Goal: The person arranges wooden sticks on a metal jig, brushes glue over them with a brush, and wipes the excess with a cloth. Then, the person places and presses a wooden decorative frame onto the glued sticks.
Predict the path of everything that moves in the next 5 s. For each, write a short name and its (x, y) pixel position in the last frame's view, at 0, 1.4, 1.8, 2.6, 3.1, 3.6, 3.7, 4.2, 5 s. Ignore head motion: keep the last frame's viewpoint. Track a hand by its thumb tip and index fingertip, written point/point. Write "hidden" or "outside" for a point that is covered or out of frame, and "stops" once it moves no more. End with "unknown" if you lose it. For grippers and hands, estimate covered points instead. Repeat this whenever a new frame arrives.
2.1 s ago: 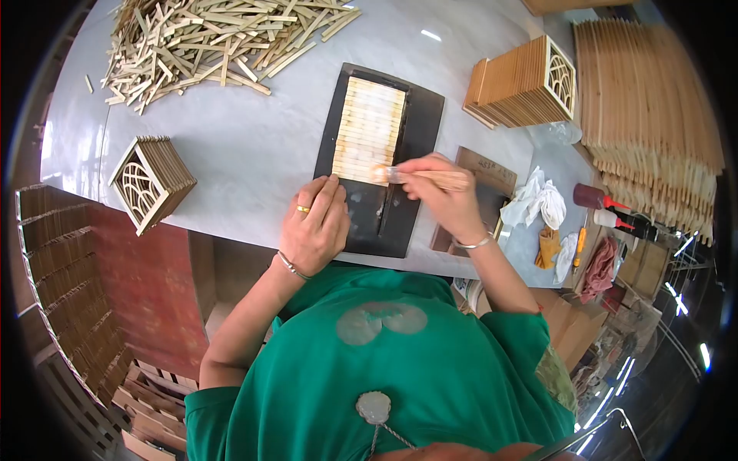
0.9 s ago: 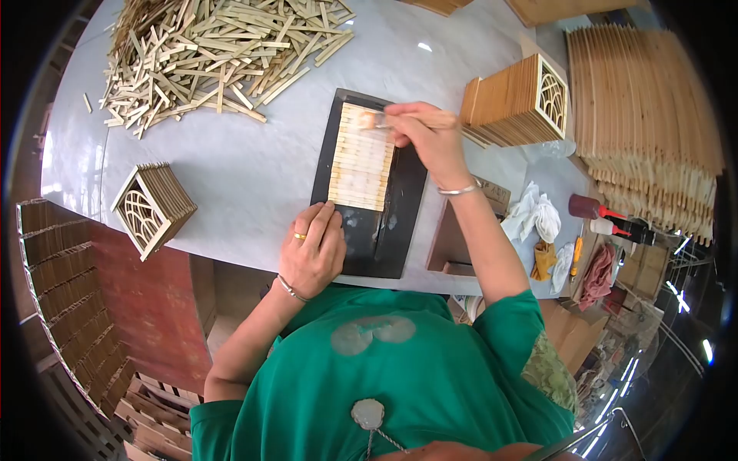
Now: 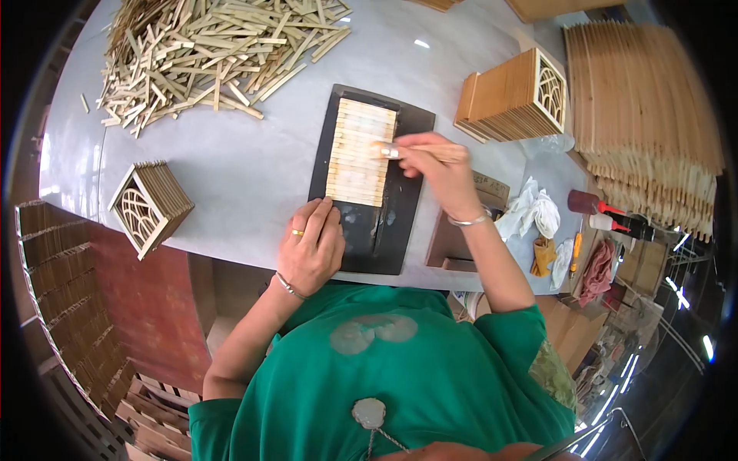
wooden-handled glue brush: (420, 152) (423, 182) (422, 157) (521, 201) (584, 194) (559, 168) stops
orange cloth: (543, 256) (543, 256) (543, 256) (543, 256) (543, 256) (543, 256) (543, 256) (548, 246) (420, 280)
left hand: (332, 227)/(335, 210) (334, 227)/(335, 209) (335, 227)/(335, 208) (334, 226)/(338, 210) (329, 226)/(333, 209) (327, 226)/(331, 209) (327, 225)/(331, 207) (334, 225)/(342, 213) (382, 284)/(380, 255)
right hand: (404, 150)/(396, 147) (413, 182)/(402, 178) (409, 158)/(397, 155) (522, 197)/(514, 186) (586, 204)/(584, 196) (563, 171)/(561, 166) (561, 179)/(560, 175) (536, 245)/(547, 240) (412, 274)/(415, 253)

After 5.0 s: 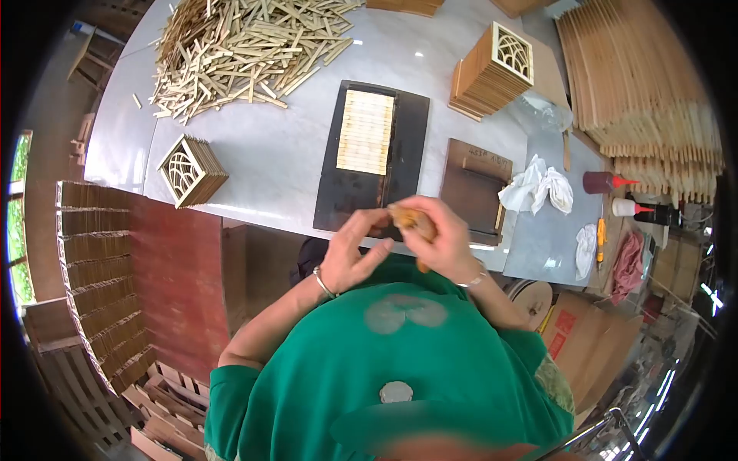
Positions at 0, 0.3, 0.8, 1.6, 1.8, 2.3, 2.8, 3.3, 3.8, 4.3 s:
orange cloth: (413, 225) (381, 201) (378, 194) (354, 192) (409, 222) (570, 255) (563, 246) stops
large white rag: (536, 188) (536, 188) (536, 188) (536, 188) (536, 188) (536, 188) (547, 185) (562, 190) stops
wooden lattice frame: (512, 53) (512, 53) (512, 53) (512, 53) (512, 53) (512, 53) (512, 53) (512, 53) (512, 54) (572, 60)
left hand: (384, 240)/(381, 212) (368, 235)/(369, 211) (364, 237)/(367, 214) (348, 241)/(352, 225) (344, 231)/(350, 218) (389, 244)/(398, 238) (411, 249)/(416, 241) (421, 260)/(425, 252) (381, 254)/(385, 245) (367, 244)/(373, 236)
right hand: (411, 228)/(410, 204) (383, 207)/(378, 182) (380, 201)/(378, 182) (363, 201)/(354, 182) (403, 217)/(403, 203) (573, 246)/(582, 242) (528, 191)/(537, 188) (552, 194)/(555, 182) (516, 85)/(519, 34) (573, 102)/(575, 62)

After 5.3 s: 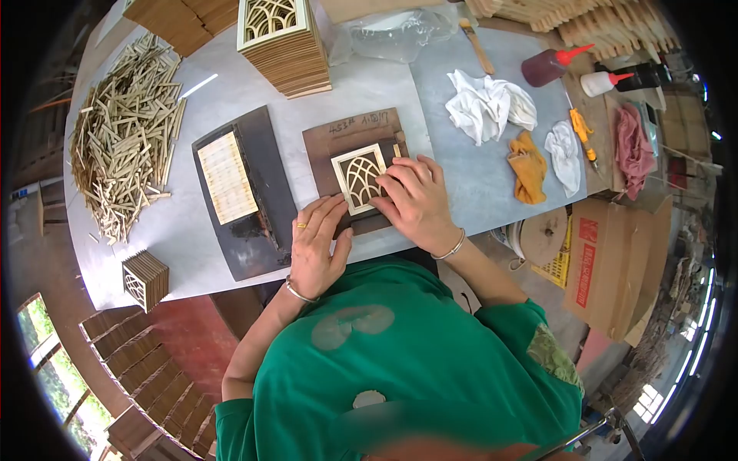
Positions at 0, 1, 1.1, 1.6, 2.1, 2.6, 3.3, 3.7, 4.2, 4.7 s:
wooden lattice frame: (361, 180) (374, 173) (375, 173) (357, 169) (342, 181) (342, 181) (365, 175) (374, 174) stops
thin wooden stick: (239, 216) (239, 216) (239, 216) (239, 216) (239, 216) (236, 219) (325, 184) (361, 154) stops
left hand: (346, 233)/(345, 205) (365, 232)/(363, 201) (365, 231)/(363, 200) (294, 230)/(291, 217) (220, 253)/(214, 245) (217, 241)/(208, 232) (294, 200)/(292, 189) (324, 172)/(329, 157) (327, 172)/(332, 153) (327, 165)/(325, 159)
right hand: (376, 204)/(381, 182) (391, 202)/(391, 180) (392, 202)/(392, 180) (315, 197)/(310, 190) (259, 216)/(255, 211) (261, 211)/(263, 213) (372, 196)/(354, 176) (380, 183)/(366, 157) (382, 175)/(369, 154) (376, 170)/(368, 152)

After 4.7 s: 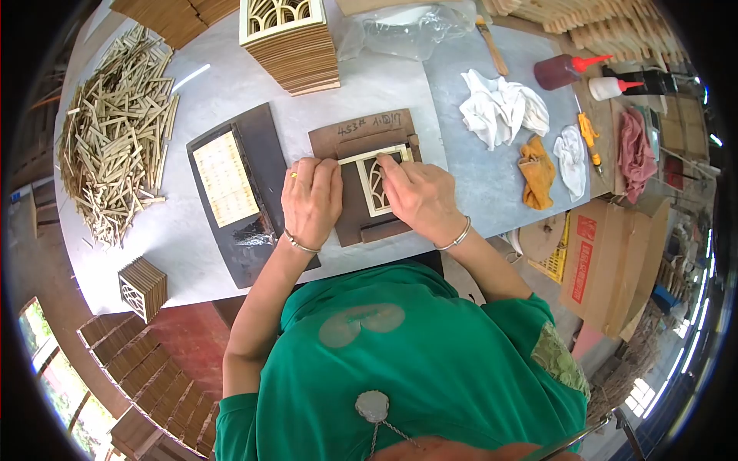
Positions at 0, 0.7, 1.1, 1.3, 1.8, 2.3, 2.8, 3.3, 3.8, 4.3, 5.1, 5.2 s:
thin wooden stick: (239, 218) (239, 218) (239, 218) (239, 218) (239, 218) (239, 218) (239, 218) (238, 219) (261, 235) (369, 229) (397, 222) (401, 223)
left hand: (335, 169)/(334, 163) (348, 167)/(353, 161) (345, 172)/(349, 163) (340, 188)/(340, 176) (356, 204)/(355, 187) (361, 217)/(361, 197) (256, 248)/(246, 237) (217, 237)/(208, 231) (237, 243)/(234, 237) (340, 228)/(335, 226) (363, 232)/(368, 231) (363, 229)/(366, 228)
right hand: (388, 176)/(380, 157) (408, 171)/(399, 153) (411, 173)/(399, 155) (421, 186)/(407, 167) (423, 194)/(406, 173) (423, 203)/(407, 182) (361, 199)/(359, 192) (258, 216)/(257, 210) (285, 237)/(291, 231) (402, 237)/(403, 235) (431, 227)/(429, 216) (439, 238)/(436, 221)

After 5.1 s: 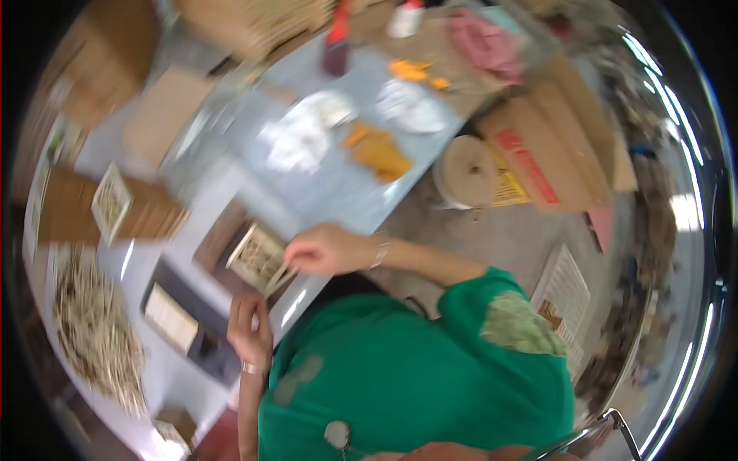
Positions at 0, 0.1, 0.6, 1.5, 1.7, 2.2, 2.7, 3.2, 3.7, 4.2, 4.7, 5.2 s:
left hand: (258, 303)/(260, 300) (258, 301)/(258, 299) (256, 295)/(254, 292) (263, 301)/(260, 295) (272, 304)/(262, 290) (274, 303)/(265, 288) (273, 301)/(270, 294) (249, 286)/(243, 282) (239, 283)/(237, 279) stops
right hand: (295, 268)/(289, 261) (304, 273)/(290, 263) (302, 294)/(272, 280) (293, 293)/(272, 276) (295, 290)/(275, 275) (303, 276)/(288, 262) (292, 271)/(295, 263) (274, 253)/(281, 245) (273, 254)/(276, 242) (274, 256)/(274, 249) stops

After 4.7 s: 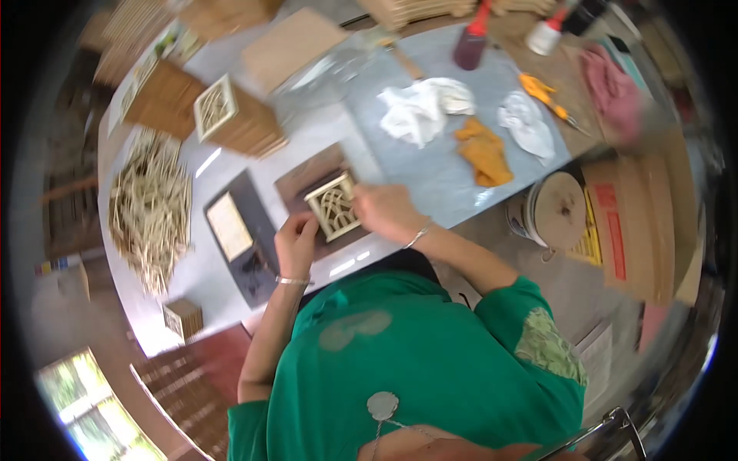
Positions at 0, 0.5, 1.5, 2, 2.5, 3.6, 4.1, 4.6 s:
wooden lattice frame: (336, 206) (334, 208) (284, 244) (174, 333) (163, 335) stops
thin wooden stick: (326, 187) (324, 188) (270, 222) (158, 322) (152, 330) stops
thin wooden stick: (345, 229) (343, 233) (297, 274) (187, 351) (172, 342) stops
left hand: (311, 220)/(313, 218) (312, 218)/(309, 216) (262, 244)/(263, 251) (180, 333)/(182, 332) (171, 339)/(174, 338) (173, 338)/(176, 337) outside unknown
right hand: (354, 205)/(362, 203) (354, 210)/(360, 205) (298, 232)/(313, 228) (184, 308)/(192, 300) (167, 315)/(173, 308) (162, 306)/(172, 301) (98, 379)/(97, 378) (125, 453)/(130, 445)

